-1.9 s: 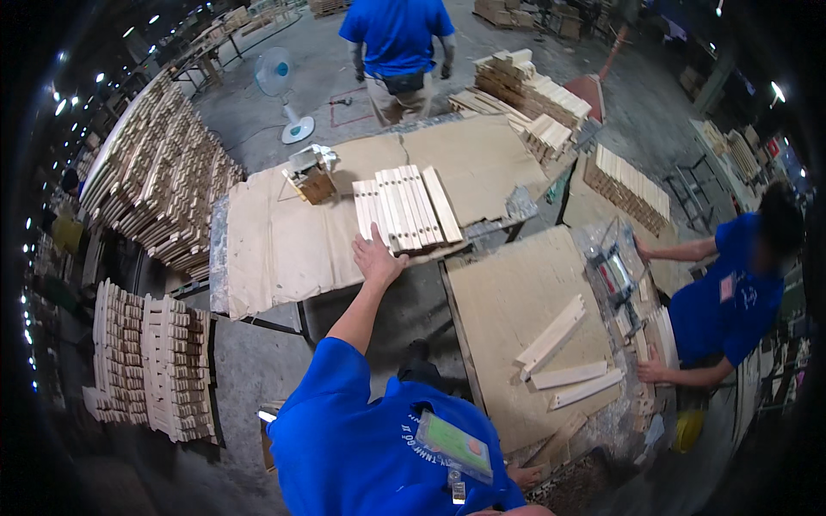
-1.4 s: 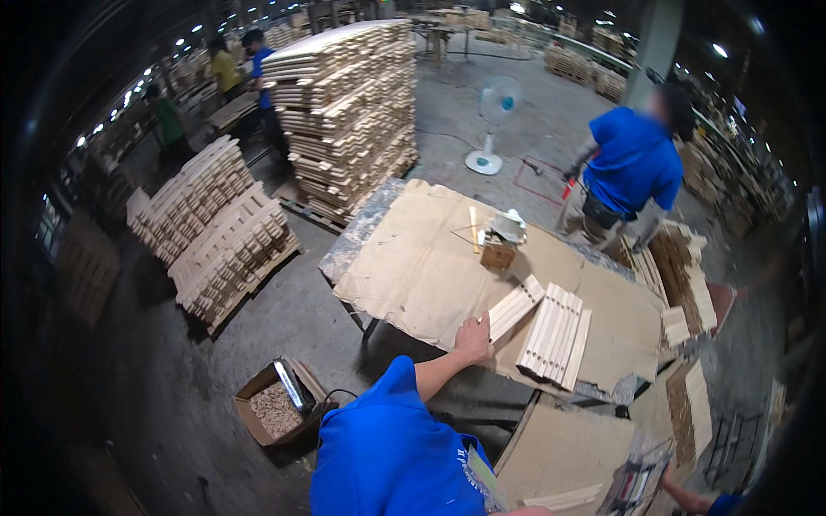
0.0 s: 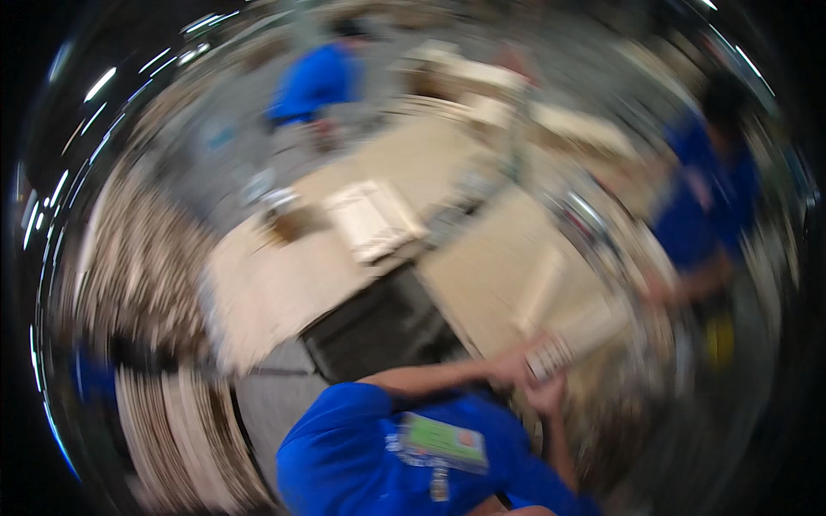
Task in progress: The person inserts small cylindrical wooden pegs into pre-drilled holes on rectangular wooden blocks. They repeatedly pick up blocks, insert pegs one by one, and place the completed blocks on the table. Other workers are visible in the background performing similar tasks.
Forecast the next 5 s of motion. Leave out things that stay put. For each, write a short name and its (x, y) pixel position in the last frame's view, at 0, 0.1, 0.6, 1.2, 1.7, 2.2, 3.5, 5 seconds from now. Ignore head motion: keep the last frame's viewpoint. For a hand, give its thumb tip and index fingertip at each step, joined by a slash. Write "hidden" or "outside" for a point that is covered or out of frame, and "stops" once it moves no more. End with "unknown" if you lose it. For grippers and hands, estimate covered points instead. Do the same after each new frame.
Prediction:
bundle of drilled wooden blocks: (568, 343) (573, 345) (557, 345) (565, 361) (570, 369) (567, 374) (566, 368) (568, 355)
flat brown wooden hammering stick: (587, 408) (587, 408) (587, 408) (587, 408) (587, 408) (587, 408) (587, 408) (623, 361)
small wooden pegs: hidden hidden (588, 455) (606, 425) (590, 358) (585, 360) (593, 367) hidden
left hand: (542, 387)/(560, 337) (536, 383)/(557, 348) (547, 363)/(562, 335) (555, 375)/(570, 348) (558, 384)/(580, 355) (553, 387)/(578, 361) (555, 383)/(575, 353) (562, 367)/(576, 339)
right hand: (523, 371)/(544, 347) (522, 372)/(553, 351) (586, 448)/(593, 449) (606, 425)/(607, 424) (591, 364)/(593, 357) (586, 367)/(589, 365) (598, 375)/(600, 370) (601, 410)/(629, 392)

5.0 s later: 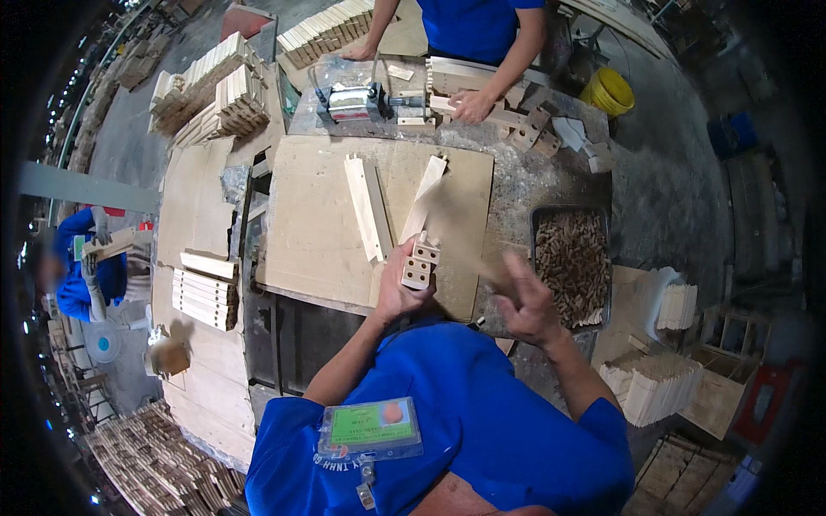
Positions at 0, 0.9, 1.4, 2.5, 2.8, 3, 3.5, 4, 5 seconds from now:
bundle of drilled wooden blocks: (419, 266) (413, 252) (416, 244) (418, 260) (437, 276) (435, 276) (437, 273) (453, 281) (450, 277)
flat brown wooden hammering stick: (470, 241) (469, 289) (479, 283) (498, 269) stops
drilled wooden block: hidden hidden (472, 208) (443, 207) stops
small wooden pegs: hidden hidden hidden (554, 264) (553, 262) (553, 272) (516, 263) (470, 267) (467, 269)
left hand: (431, 275)/(419, 238) (425, 265)/(409, 237) (432, 255)/(417, 226) (438, 271)/(426, 244) (450, 283)/(445, 257) (449, 285)/(443, 258) (448, 282)/(444, 256) (458, 293)/(459, 262) (458, 292)/(456, 259)
right hand: (501, 296)/(519, 252) (482, 332)/(497, 300) (485, 325)/(502, 292) (541, 265)/(552, 260) (543, 258)/(549, 257) (555, 258)/(559, 258) (521, 265)/(522, 263) (475, 268)/(477, 262) (480, 274)/(485, 267)

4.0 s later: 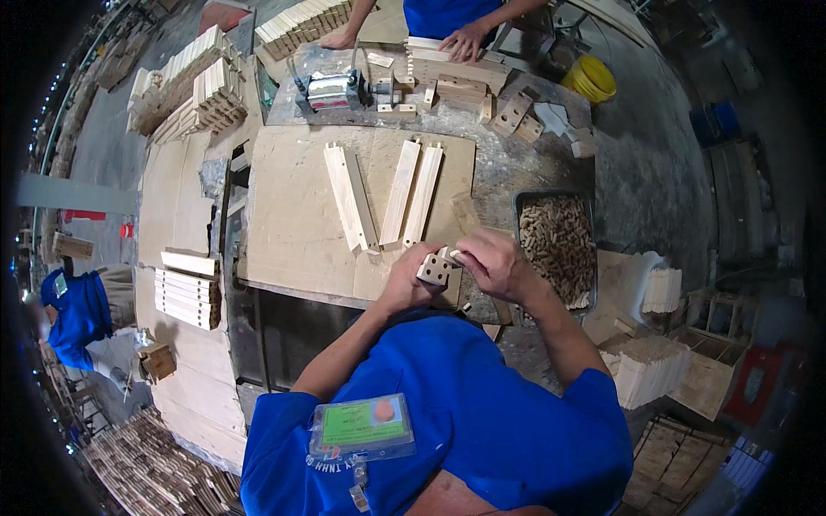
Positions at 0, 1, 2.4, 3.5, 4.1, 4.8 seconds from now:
bundle of drilled wooden blocks: (438, 268) (435, 264) (397, 235) (378, 241) (425, 261) (428, 261)
flat brown wooden hammering stick: (480, 252) (480, 252) (481, 239) (494, 252) (497, 264) (497, 264)
small wooden pegs: hidden hidden hidden hidden (530, 237) (541, 257)
left hand: (443, 281)/(443, 248) (443, 279)/(440, 245) (412, 244)/(399, 214) (399, 246)/(385, 212) (443, 268)/(437, 237) (443, 273)/(440, 238)
right hand: (460, 254)/(463, 247) (466, 259)/(470, 252) (481, 279)/(499, 256) (491, 282)/(504, 263) (523, 245)/(524, 238) (544, 241)/(552, 240)

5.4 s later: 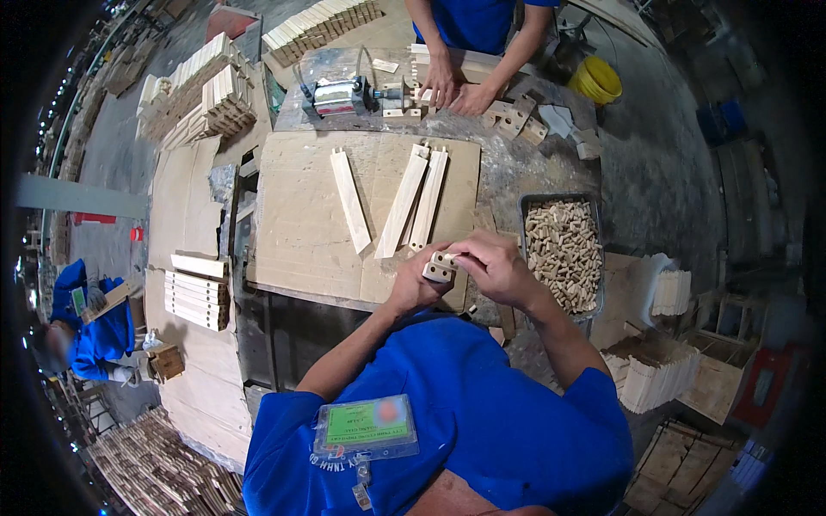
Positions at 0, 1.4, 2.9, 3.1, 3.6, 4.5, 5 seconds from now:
bundle of drilled wooden blocks: (439, 268) (423, 260) (434, 269) (435, 267) (445, 263) (431, 252) (436, 251)
flat brown wooden hammering stick: (497, 273) (497, 273) (497, 273) (497, 273) (497, 273) (526, 215) (475, 250)
small wooden pegs: (448, 257) (499, 268) (445, 257) (447, 254) (452, 253) hidden hidden
left hand: (451, 276)/(450, 244) (440, 267)/(434, 239) (449, 275)/(443, 242) (452, 273)/(447, 242) (458, 270)/(453, 242) (447, 258)/(440, 233) (447, 257)/(443, 235)
right hand: (459, 259)/(457, 253) (501, 263)/(497, 262) (466, 257)/(464, 252) (459, 257)/(459, 250) (466, 255)/(466, 239) (518, 282)/(543, 241) (501, 299)/(507, 258)

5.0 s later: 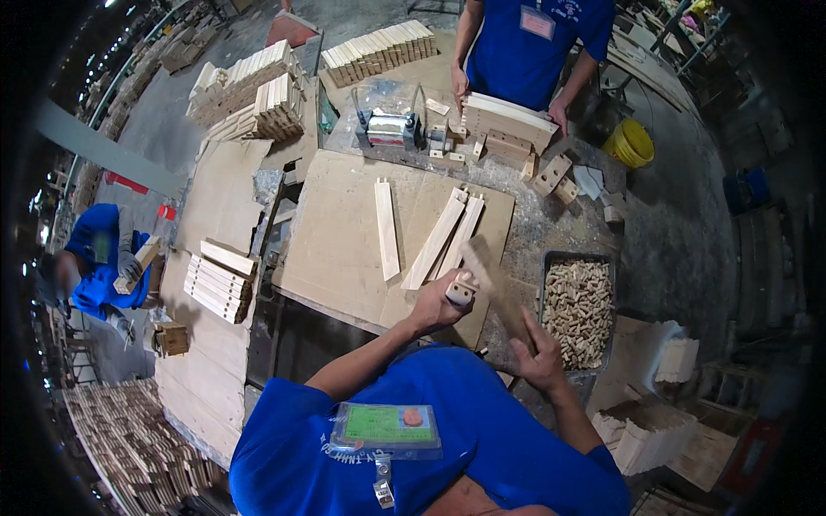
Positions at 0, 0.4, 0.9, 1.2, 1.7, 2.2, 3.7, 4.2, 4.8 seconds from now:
bundle of drilled wooden blocks: (461, 290) (461, 224) (469, 293) (473, 296) (475, 296) (471, 307) (473, 293) stops
flat brown wooden hammering stick: (499, 293) (519, 302) (515, 325) (515, 325) (515, 325) (515, 325) hidden hidden hidden
small wooden pegs: hidden hidden (561, 317) (572, 313) (574, 327) (506, 297) (509, 306) (479, 296) (476, 297)
left hand: (470, 298)/(469, 276) (465, 242)/(448, 200) (478, 302)/(479, 270) (478, 303)/(481, 274) (475, 304)/(484, 278) (478, 316)/(480, 287) (482, 306)/(479, 274) stops
right hand: (514, 343)/(526, 306) (514, 330)/(532, 311) (554, 313)/(570, 304) (569, 301)/(571, 302) (577, 308)/(579, 306) (509, 298)/(508, 295) (515, 299)/(516, 289) (490, 298)/(489, 293) (483, 300)/(485, 297)

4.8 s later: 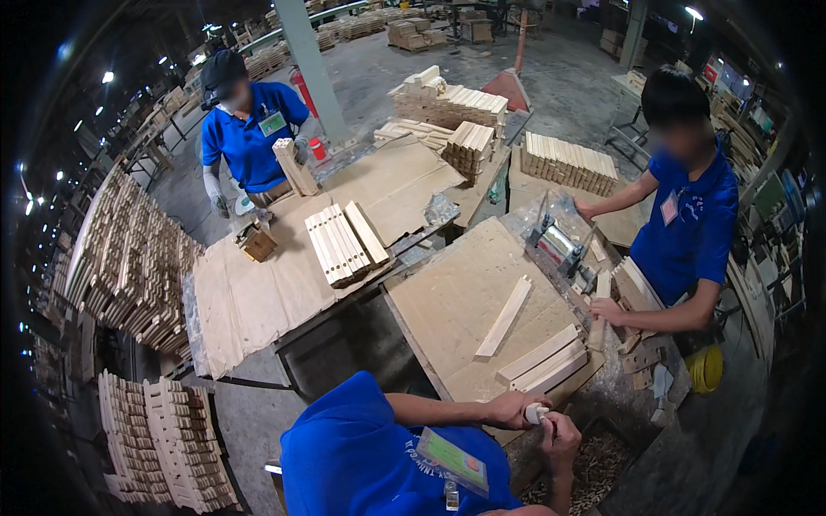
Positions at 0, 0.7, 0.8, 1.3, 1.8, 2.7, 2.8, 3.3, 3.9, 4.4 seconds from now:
bundle of drilled wooden blocks: (536, 414) (534, 418) (534, 418) (534, 411) (530, 393) (519, 387) (519, 389) (517, 388) (547, 379) (547, 379)
flat brown wooden hammering stick: hidden hidden hidden hidden hidden (593, 419) (604, 432) (541, 406) (552, 440) (554, 439)
left hand: (539, 426)/(551, 403) (541, 430)/(553, 411) (540, 430)/(553, 410) (537, 426)/(550, 402) (531, 406)/(545, 386) (527, 400)/(536, 379) (529, 401)/(538, 379) (528, 401)/(536, 382) (535, 336)/(527, 304) (351, 283)/(323, 264)
right hand: (546, 419)/(549, 418) (540, 425)/(547, 427) (539, 424)/(546, 425) (538, 423)/(554, 408) (520, 462)/(547, 459) (555, 453)/(583, 448) (554, 459)/(588, 451) (532, 451)/(563, 427) (530, 456)/(558, 454) (523, 462)/(555, 455)

